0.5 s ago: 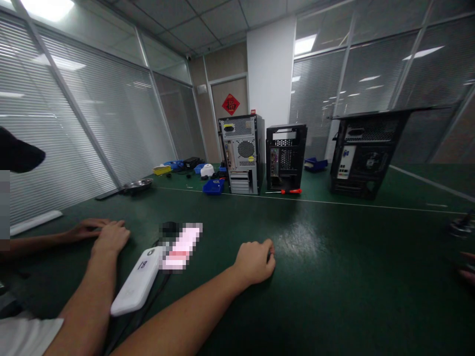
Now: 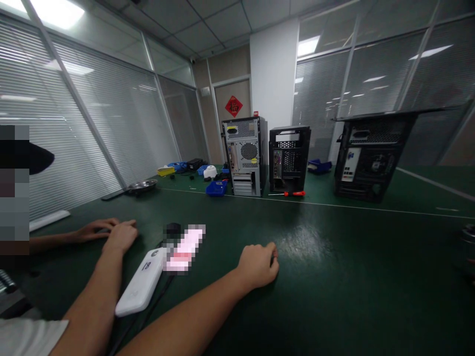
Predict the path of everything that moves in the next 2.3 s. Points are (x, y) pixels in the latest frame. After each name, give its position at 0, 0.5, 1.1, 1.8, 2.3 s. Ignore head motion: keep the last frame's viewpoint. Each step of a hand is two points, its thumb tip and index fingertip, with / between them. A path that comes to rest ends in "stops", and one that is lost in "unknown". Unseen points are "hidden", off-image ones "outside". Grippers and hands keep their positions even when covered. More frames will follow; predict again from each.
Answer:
small round metal part: hidden (389, 268) (312, 288) (328, 285) (318, 297)
left hand: (278, 260)/(276, 257) (297, 276)/(293, 269) (306, 286)/(298, 279) (304, 290)/(303, 280) (310, 298)/(302, 294)

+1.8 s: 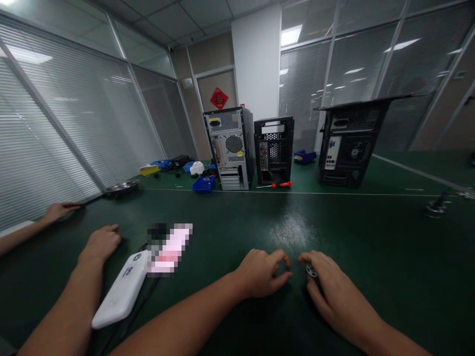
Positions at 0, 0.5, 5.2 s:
small round metal part: (311, 270) (302, 282) hidden
left hand: (289, 277)/(289, 267) (294, 284)/(288, 281) (277, 265)/(270, 272)
right hand: (308, 277)/(298, 261) (298, 284)/(296, 281) unknown

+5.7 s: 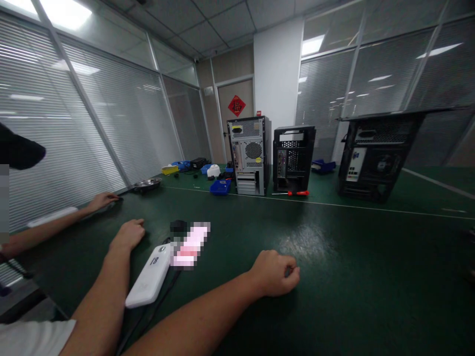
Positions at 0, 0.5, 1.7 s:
small round metal part: hidden (342, 266) (313, 280)
left hand: (298, 272)/(290, 277) (310, 275)/(307, 267) (309, 284)/(307, 281)

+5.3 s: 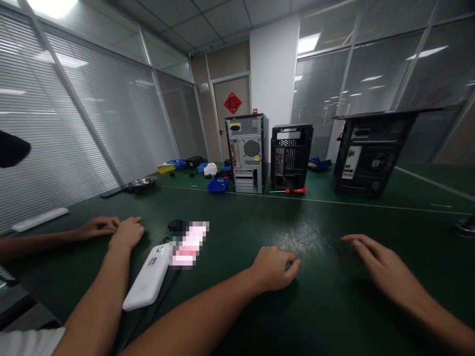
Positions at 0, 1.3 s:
left hand: (299, 265)/(291, 272) (302, 277)/(299, 271)
right hand: (355, 244)/(346, 240) (307, 281)/(300, 272)

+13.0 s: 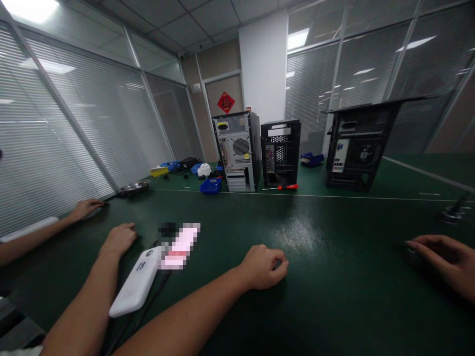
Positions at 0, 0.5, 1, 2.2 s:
small round metal part: hidden hidden (391, 252) (295, 269)

